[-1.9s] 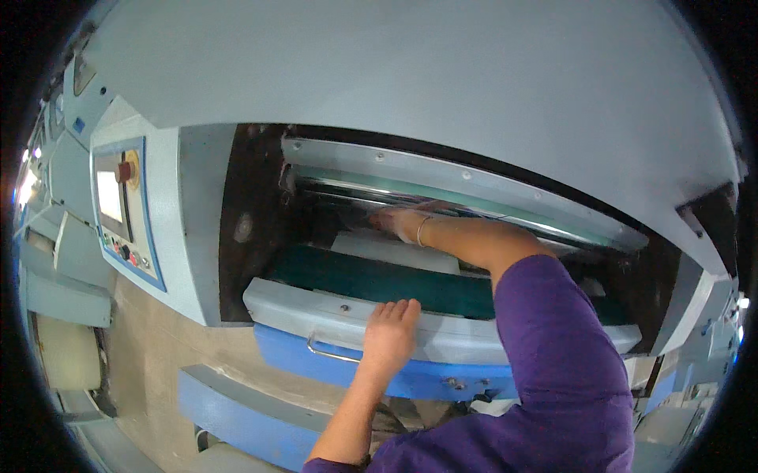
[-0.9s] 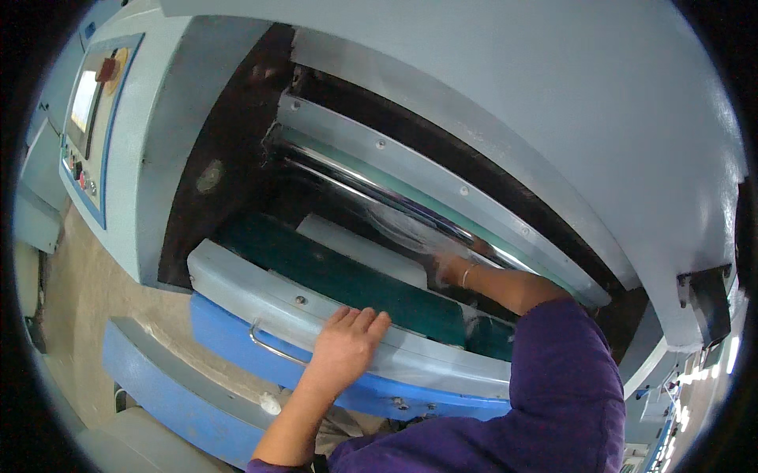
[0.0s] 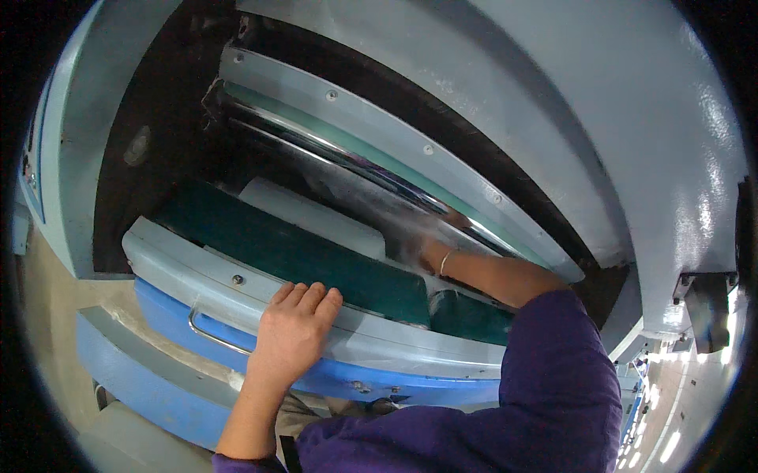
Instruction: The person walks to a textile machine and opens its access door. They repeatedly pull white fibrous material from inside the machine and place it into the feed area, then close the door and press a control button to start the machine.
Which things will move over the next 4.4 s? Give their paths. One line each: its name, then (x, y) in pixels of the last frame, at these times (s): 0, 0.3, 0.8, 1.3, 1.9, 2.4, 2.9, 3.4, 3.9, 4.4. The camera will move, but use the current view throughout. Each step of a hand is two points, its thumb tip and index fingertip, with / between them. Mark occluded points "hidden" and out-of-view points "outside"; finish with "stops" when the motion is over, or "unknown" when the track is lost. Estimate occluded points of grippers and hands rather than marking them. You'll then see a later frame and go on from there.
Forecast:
white fiber wad: (409, 236) (480, 271) (482, 314) (238, 124) (266, 155) (255, 164) (276, 169) (253, 145) (316, 173) (440, 231)
left hand: (324, 313)/(332, 291) (321, 312)/(332, 290) (427, 329)/(456, 296) (191, 134)/(201, 132) (206, 141)/(216, 139) (189, 148)/(200, 143) (206, 162)/(211, 152) (216, 124)/(226, 130) (311, 136)/(323, 145) (424, 199)/(430, 212)
right hand: (412, 250)/(401, 244) (495, 283)/(486, 275) (449, 354)/(450, 318) (479, 266)/(480, 267) (451, 234)/(447, 235) (415, 220)/(412, 224) (412, 215)/(408, 217) (481, 254)/(481, 258) (459, 242)/(463, 252) (400, 208)/(397, 205)

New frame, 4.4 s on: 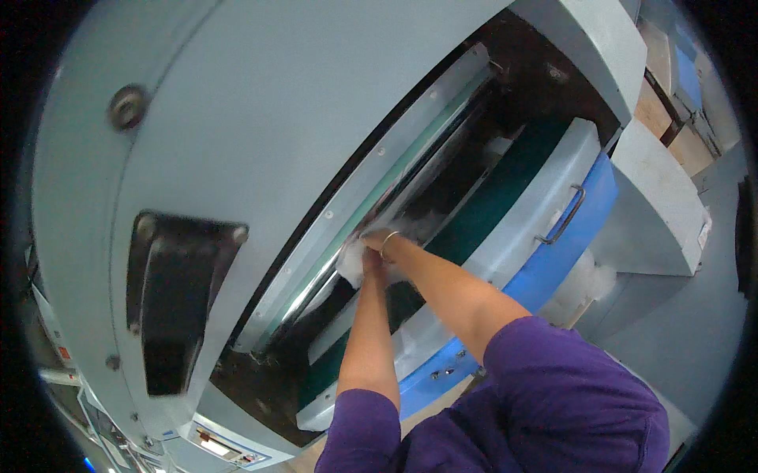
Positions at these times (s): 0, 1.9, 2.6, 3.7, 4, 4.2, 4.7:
white fiber wad: (358, 258) (383, 277) (383, 277) (468, 233) (645, 290) (622, 345) hidden
left hand: (352, 236)/(369, 226) (273, 347)/(277, 337) (341, 252)/(346, 239) (402, 326)/(368, 258) (363, 344)/(354, 320) (317, 338)/(318, 330) (281, 325)/(285, 318)
right hand: (366, 244)/(367, 241) (475, 113)/(489, 103) (383, 223)/(393, 211) (483, 243)/(468, 224) (648, 269)/(643, 259) (637, 284)/(649, 265) (461, 119)/(483, 110)

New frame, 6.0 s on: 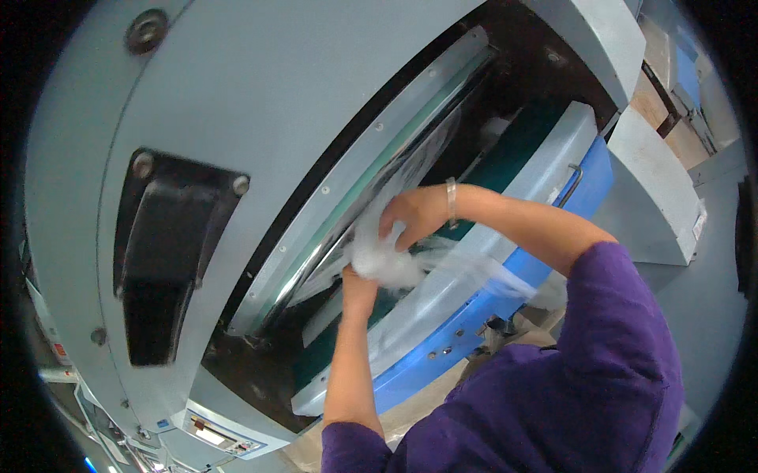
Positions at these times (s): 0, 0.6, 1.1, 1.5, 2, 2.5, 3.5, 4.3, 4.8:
gray hinged cover with green belts: (436, 293) (436, 293) (436, 293) (436, 293) (436, 293) (436, 293) (411, 311) (389, 256) (373, 216)
white fiber wad: (381, 258) (600, 233) (584, 268) (584, 268) (584, 268) hidden hidden hidden hidden
white fiber wad: hidden hidden (421, 238) (421, 238) (421, 238) (427, 257) (366, 271) (417, 290) (408, 257)
left hand: (385, 260)/(382, 253) (344, 340)/(340, 322) (265, 334)/(272, 324) (269, 313)/(275, 306) (337, 243)/(332, 237) (413, 258)/(409, 252) (366, 378)/(357, 372) (312, 339)/(301, 325) (350, 326)/(333, 313)
right hand: (402, 260)/(384, 244) (622, 233)/(611, 225) (566, 141)/(565, 129) (433, 123)/(460, 115) (375, 208)/(379, 201) (386, 244)/(395, 235) (406, 269)/(393, 245) (389, 212)/(380, 196) (400, 236)/(410, 222)

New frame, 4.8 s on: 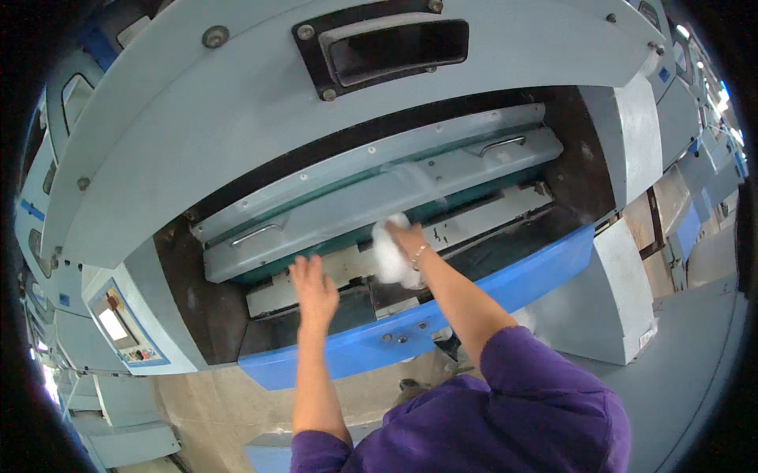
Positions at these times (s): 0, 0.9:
white fiber wad: (393, 251) (413, 270)
left hand: (323, 277)/(315, 257) (394, 240)/(410, 234)
right hand: (395, 230)/(407, 224) (428, 266)/(426, 240)

